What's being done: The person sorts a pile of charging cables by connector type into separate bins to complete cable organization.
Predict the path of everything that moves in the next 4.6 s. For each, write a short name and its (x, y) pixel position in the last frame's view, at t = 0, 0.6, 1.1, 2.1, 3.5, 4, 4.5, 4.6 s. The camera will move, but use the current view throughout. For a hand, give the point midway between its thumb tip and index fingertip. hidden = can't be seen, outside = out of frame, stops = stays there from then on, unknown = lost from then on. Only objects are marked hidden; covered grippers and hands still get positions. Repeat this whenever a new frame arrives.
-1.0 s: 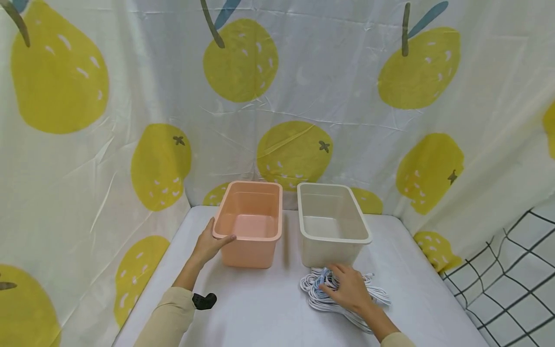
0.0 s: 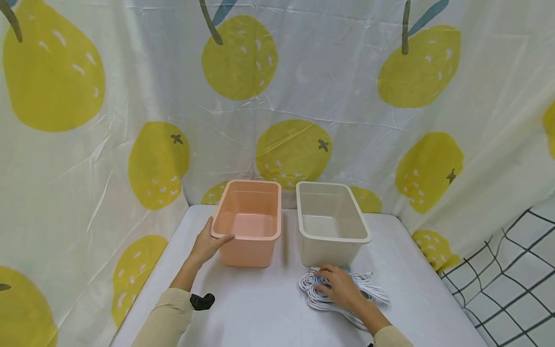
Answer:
small light blue coiled cable: (320, 280) (320, 278) (317, 268) (305, 218) (246, 222) stops
right hand: (320, 283) (320, 282) (316, 272) (302, 222) (267, 174) (269, 186) (278, 193) (279, 194)

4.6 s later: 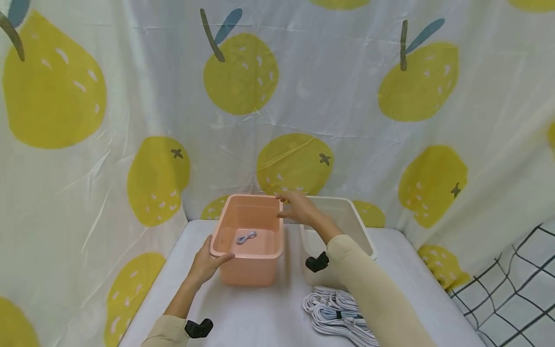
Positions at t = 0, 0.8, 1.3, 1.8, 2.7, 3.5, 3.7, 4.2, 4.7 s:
right hand: (280, 208) (295, 214) (309, 225) (325, 242) (353, 275) (360, 295) (361, 299) (365, 300) (367, 295)

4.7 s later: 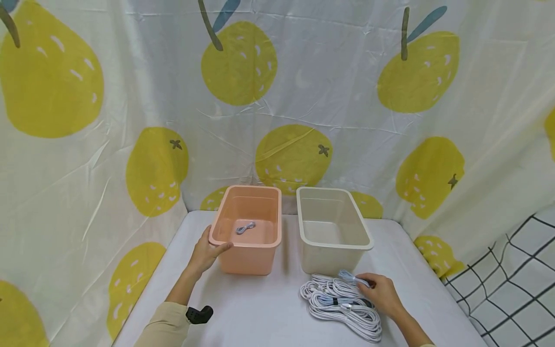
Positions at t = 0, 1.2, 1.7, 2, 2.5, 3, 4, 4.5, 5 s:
small light blue coiled cable: (352, 279) (331, 246) (320, 225) (313, 220) (293, 202) (270, 210) (252, 233) stops
right hand: (364, 283) (342, 250) (330, 228) (320, 222) (300, 204) (281, 185) (283, 190) (293, 196) (295, 203)

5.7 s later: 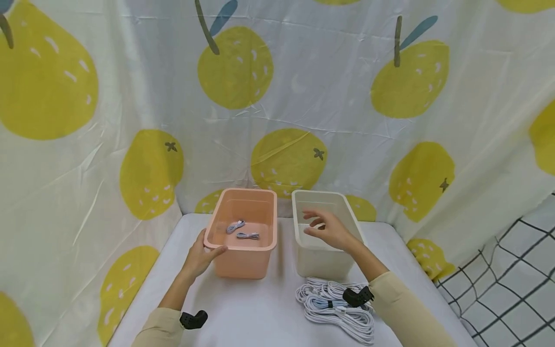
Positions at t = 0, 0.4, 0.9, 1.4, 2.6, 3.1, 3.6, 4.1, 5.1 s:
light blue cable with black strap: (329, 304) (329, 304) (329, 304) (329, 304) (330, 295) (327, 270) (320, 241) (313, 226) (281, 202)
right hand: (309, 221) (320, 237) (327, 264) (333, 287) (336, 299) (333, 274) (327, 245) (319, 230) (288, 206)

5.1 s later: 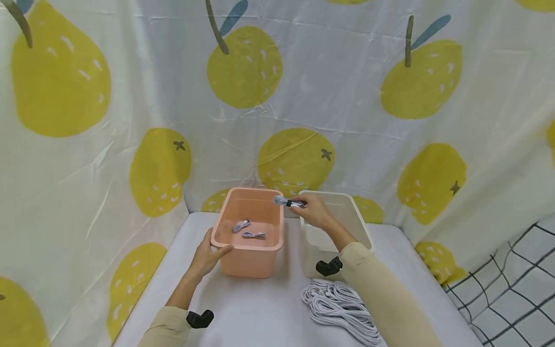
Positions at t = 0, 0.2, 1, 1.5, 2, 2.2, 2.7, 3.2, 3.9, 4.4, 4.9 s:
light blue cable with black strap: (289, 202) (281, 200) (264, 238) stops
left hand: (228, 237) (228, 236) (229, 236) (228, 235) (227, 230) (233, 223) (258, 213) (281, 215) (309, 223) (323, 233) (323, 238)
right hand: (295, 206) (288, 203) (277, 195) (278, 195) (287, 195) (292, 195) (312, 199) (327, 206) (354, 229) (360, 254) (364, 283)

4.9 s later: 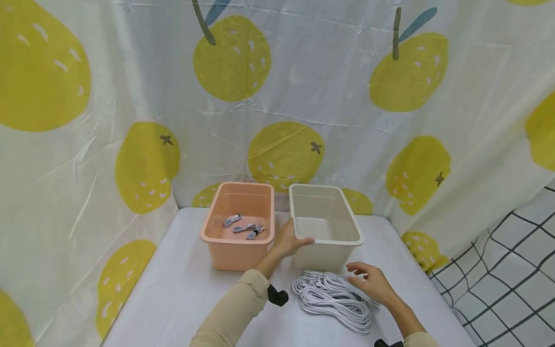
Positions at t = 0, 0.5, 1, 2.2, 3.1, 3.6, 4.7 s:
white coiled cable bundle: (347, 286) (346, 286) (344, 283) (342, 271) (353, 227) (346, 211) (327, 226)
right hand: (354, 274) (352, 289) (352, 286) (360, 273) (375, 234) (368, 218) (344, 193)

